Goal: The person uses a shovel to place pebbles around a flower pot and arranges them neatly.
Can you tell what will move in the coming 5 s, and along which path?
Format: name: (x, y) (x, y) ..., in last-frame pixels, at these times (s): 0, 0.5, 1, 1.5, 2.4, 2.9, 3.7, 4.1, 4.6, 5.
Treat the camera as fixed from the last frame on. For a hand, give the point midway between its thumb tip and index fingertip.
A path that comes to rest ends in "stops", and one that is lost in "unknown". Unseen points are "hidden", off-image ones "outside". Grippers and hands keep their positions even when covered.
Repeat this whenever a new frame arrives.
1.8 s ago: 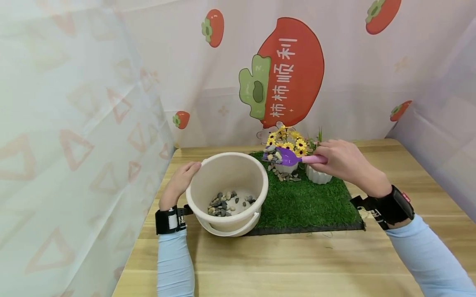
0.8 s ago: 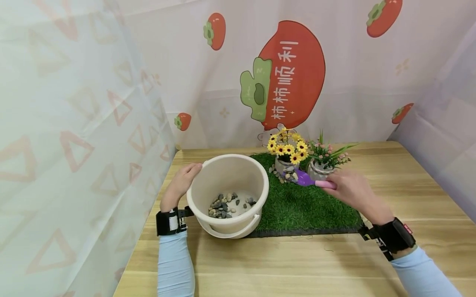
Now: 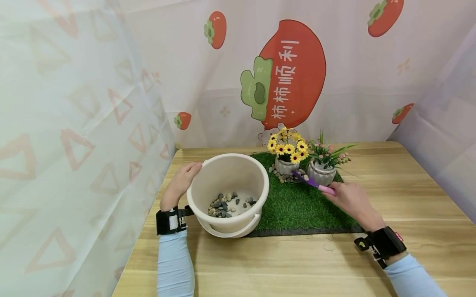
purple shovel with pink handle: (315, 185) (317, 186) (322, 189) (331, 191) (327, 195) (319, 185) (303, 173) (292, 167) (273, 165) (263, 169)
scoop of pebbles: (300, 175) (300, 177) (301, 185) stops
right hand: (326, 196) (328, 197) (332, 201) (344, 208) (341, 208) (334, 200) (322, 183) (313, 174) (295, 167) (283, 169)

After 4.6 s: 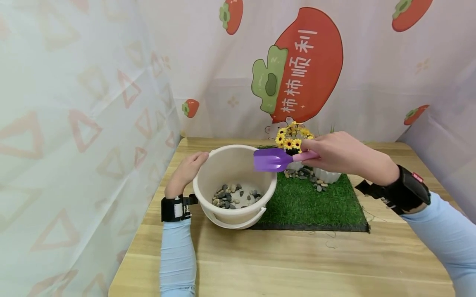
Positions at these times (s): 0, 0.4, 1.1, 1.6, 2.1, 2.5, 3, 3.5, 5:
purple shovel with pink handle: (283, 160) (273, 163) (255, 169) (253, 176) (247, 181) (250, 189) (248, 193) (242, 191) (241, 188)
right hand: (306, 163) (294, 164) (268, 167) (262, 173) (255, 178) (254, 182) (251, 187) (248, 186) (246, 185)

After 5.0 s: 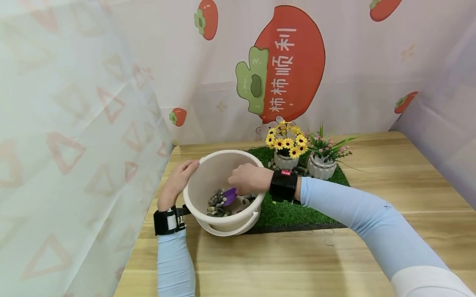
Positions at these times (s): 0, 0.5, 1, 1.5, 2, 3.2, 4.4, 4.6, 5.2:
purple shovel with pink handle: (231, 194) (229, 195) (222, 198) (222, 192) (223, 185) (234, 174) (266, 168) (274, 167) (295, 169)
scoop of pebbles: (219, 200) (217, 200) (209, 203) (205, 198) (203, 188) (213, 175) (244, 166) (251, 165) (272, 163)
right hand: (236, 190) (232, 191) (228, 190) (232, 190) (232, 189) (247, 179) (281, 174) (289, 174) (310, 176)

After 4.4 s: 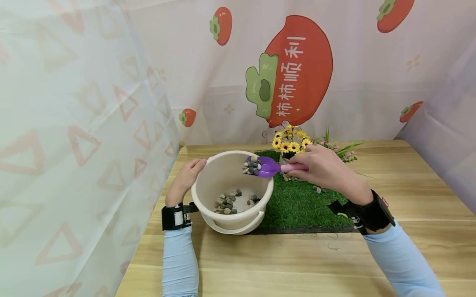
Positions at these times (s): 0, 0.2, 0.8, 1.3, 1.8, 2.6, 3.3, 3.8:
purple shovel with pink handle: (274, 168) (281, 168) (302, 171) (321, 184) (339, 193) (360, 199) (369, 193) (368, 184)
scoop of pebbles: (252, 166) (259, 165) (279, 164) (298, 176) (320, 184) (339, 191) (334, 190) (334, 190)
right hand: (288, 174) (296, 175) (316, 177) (333, 192) (352, 201) (370, 208) (382, 202) (383, 190)

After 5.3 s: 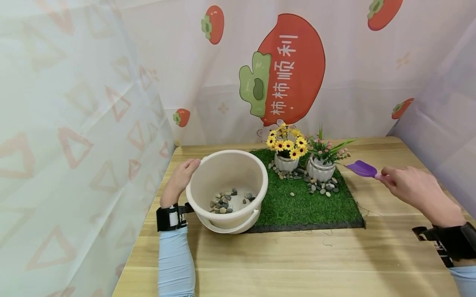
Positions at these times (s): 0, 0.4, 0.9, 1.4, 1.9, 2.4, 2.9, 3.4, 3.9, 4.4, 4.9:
purple shovel with pink handle: (370, 172) (373, 168) (376, 167) (377, 167) (377, 170) (378, 172) (378, 174) (377, 177) (376, 181) stops
right hand: (379, 181) (380, 176) (383, 175) (384, 176) (383, 179) (383, 181) (384, 183) (381, 186) (381, 193) (381, 195) (375, 193)

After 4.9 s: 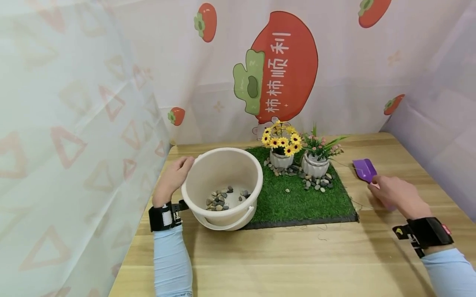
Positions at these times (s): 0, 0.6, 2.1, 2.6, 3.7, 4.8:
cream plastic bucket: (222, 189) (222, 189) (224, 188) (222, 183) (203, 165) (202, 165)
left hand: (190, 160) (190, 163) (182, 175) (180, 168) (162, 148) (163, 156)
right hand: (368, 188) (329, 181) (252, 164) (251, 160) (228, 142) (224, 143)

